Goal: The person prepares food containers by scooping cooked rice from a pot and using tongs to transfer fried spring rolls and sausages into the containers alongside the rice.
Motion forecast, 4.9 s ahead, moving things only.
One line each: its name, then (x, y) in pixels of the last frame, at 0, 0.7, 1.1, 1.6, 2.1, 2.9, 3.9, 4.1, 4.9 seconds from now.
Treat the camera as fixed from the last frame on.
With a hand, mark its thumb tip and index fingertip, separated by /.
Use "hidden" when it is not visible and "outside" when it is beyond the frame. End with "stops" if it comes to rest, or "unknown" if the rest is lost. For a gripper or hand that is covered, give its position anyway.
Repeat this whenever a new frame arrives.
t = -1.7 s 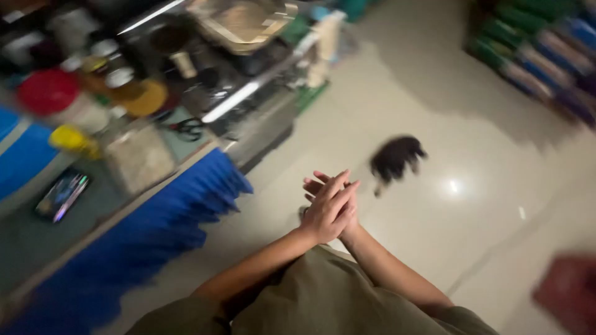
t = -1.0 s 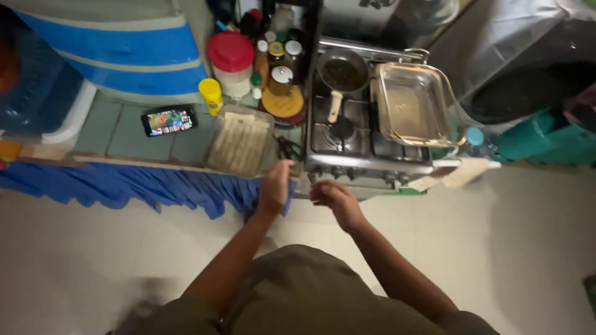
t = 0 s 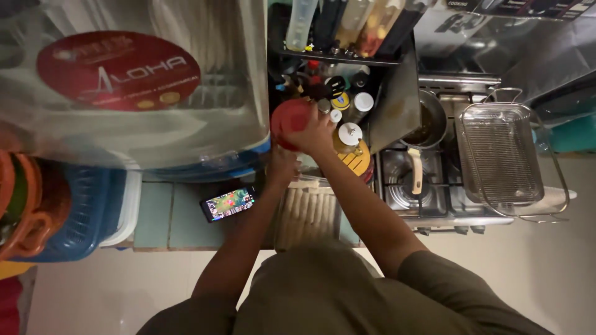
clear plastic jar with yellow label: (292, 149) (289, 158) (319, 158) (560, 266) outside outside outside outside outside
round red lid: (293, 123) (289, 137) (352, 160) outside outside outside outside outside outside
left hand: (281, 144)/(296, 152) (297, 156)/(284, 138) (289, 148)/(289, 135) (428, 157)/(450, 168) outside outside outside outside outside
right hand: (279, 132)/(319, 101) (281, 144)/(309, 108) (339, 151)/(375, 118) (503, 255)/(529, 221) outside outside outside outside outside

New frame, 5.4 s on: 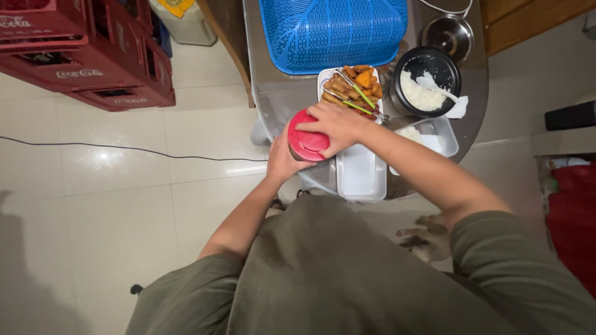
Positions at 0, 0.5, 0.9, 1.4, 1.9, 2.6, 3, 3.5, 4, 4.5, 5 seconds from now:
clear plastic jar with yellow label: (303, 156) (317, 128) stops
round red lid: (310, 135) (318, 102) (280, 88) (287, 106) (287, 108) (286, 87) stops
left hand: (317, 165)/(295, 119) (287, 108)/(295, 109) (259, 92)/(266, 92) (273, 112)/(274, 109) (277, 116)/(267, 115) (330, 116)/(331, 114) (382, 135)/(382, 135) (385, 140)/(384, 141) (388, 141)/(387, 142) stops
right hand: (324, 155)/(298, 130) (346, 92)/(317, 89) (313, 151)/(318, 146) (309, 157)/(313, 149) (305, 146)/(317, 148) (389, 124)/(389, 131) (441, 123)/(443, 132) (430, 121)/(435, 122) (434, 138)/(442, 138) (445, 139)/(452, 139) (433, 127)/(438, 128)

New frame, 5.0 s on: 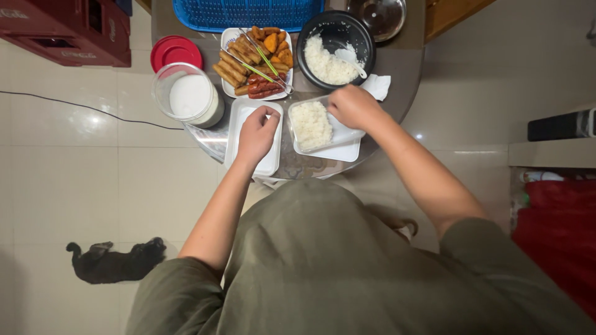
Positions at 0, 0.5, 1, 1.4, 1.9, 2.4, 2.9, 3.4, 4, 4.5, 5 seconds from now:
right hand: (330, 109)/(336, 110) (309, 107)/(316, 108) (304, 125)/(314, 128) (319, 133)/(326, 135) (321, 118)/(332, 120) (312, 105)/(319, 108) (304, 126)/(315, 129) (321, 129)/(330, 132) (313, 132)/(324, 134) (314, 130)/(329, 133) (322, 127)/(328, 127)

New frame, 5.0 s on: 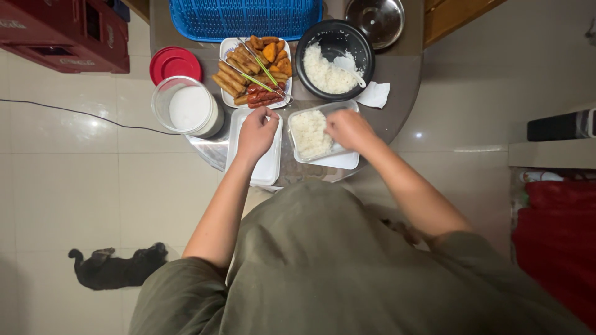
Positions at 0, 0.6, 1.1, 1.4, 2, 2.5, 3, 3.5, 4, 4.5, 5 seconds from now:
left hand: (275, 118)/(274, 120) (273, 122)/(271, 123) (291, 132)/(289, 133) (303, 143)/(302, 143) (302, 141)/(300, 141) (294, 138)/(293, 138) (269, 138)/(269, 137) (261, 134)/(263, 133) (255, 136)/(257, 134) stops
right hand: (325, 130)/(331, 130) (321, 135)/(325, 134) (322, 147)/(322, 132) (314, 149)/(313, 125) (321, 139)/(326, 136) (310, 151)/(313, 112) (293, 104)/(296, 86) (280, 96)/(291, 85) (287, 85)/(294, 79) (293, 110)/(296, 105) (292, 103)/(296, 99)

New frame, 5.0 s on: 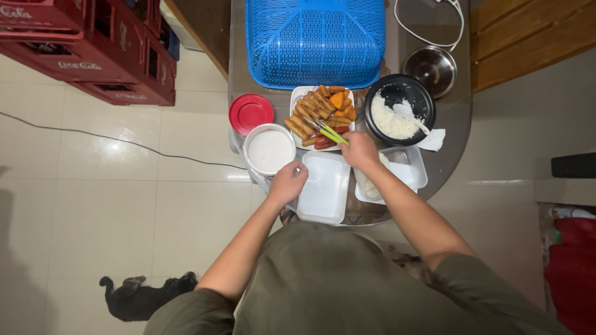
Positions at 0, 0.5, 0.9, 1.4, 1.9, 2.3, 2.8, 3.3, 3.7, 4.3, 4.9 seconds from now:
green-handled metal tongs: (331, 133) (382, 147) (416, 188) (422, 188) (419, 189) (418, 190) (421, 191) (376, 146) (343, 123) (340, 132) (340, 134)
clear rectangular container with rice: (391, 173) (391, 173) (385, 177) (400, 178) (406, 179) (412, 182) (415, 185) (401, 187) stops
fried spring roll: (308, 117) (358, 114) (395, 160) (404, 170) (406, 175) (410, 178) (403, 186) stops
left hand: (305, 173)/(305, 172) (321, 171)/(320, 168) (348, 171)/(345, 158) (350, 176)/(346, 166) (352, 176)/(350, 169) (351, 174)/(349, 167) (347, 174)/(344, 169) (329, 181)/(326, 173) (316, 182)/(314, 176) stops
right hand: (339, 144)/(342, 140) (385, 167)/(383, 168) (412, 203)/(415, 202) (412, 196)/(416, 198) (411, 198)/(415, 200) (411, 200)/(416, 202) (417, 201)/(422, 199) (377, 156)/(381, 149) (350, 130)/(355, 127) (345, 139)/(352, 136) (348, 139)/(351, 145)

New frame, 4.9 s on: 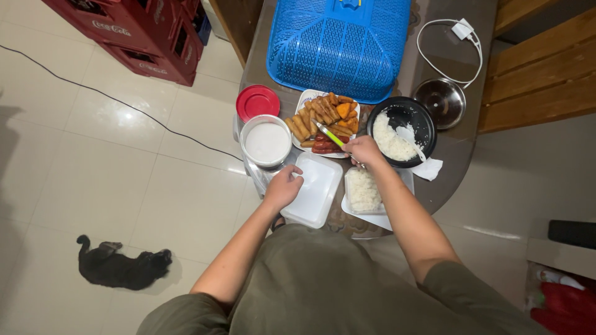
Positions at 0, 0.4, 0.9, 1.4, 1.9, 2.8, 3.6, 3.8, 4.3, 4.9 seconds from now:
green-handled metal tongs: (333, 138) (328, 144) (352, 153) (384, 157) (387, 207) (381, 212) (373, 178) (346, 157) (331, 144) (336, 143)
clear rectangular container with rice: (377, 191) (377, 191) (377, 191) (377, 191) (371, 193) (376, 203) (384, 203) stops
fried spring roll: (314, 119) (312, 124) (330, 130) (356, 134) (371, 174) (365, 194) (382, 201) hidden hidden hidden
left hand: (300, 180)/(300, 174) (301, 180)/(301, 174) (302, 180)/(303, 174) (310, 183)/(311, 177) (324, 189)/(324, 184) (326, 188)/(325, 183) (317, 185)/(316, 179) (312, 187)/(310, 180) (303, 189)/(302, 183) (304, 190)/(303, 183)
right hand: (343, 147)/(344, 153) (333, 153)/(339, 152) (368, 164)/(359, 168) (399, 178)/(406, 168) (400, 226)/(395, 227) (389, 226)/(394, 228) (383, 193)/(385, 187) (357, 171)/(361, 166) (340, 151)/(345, 150) (345, 155)/(352, 153)

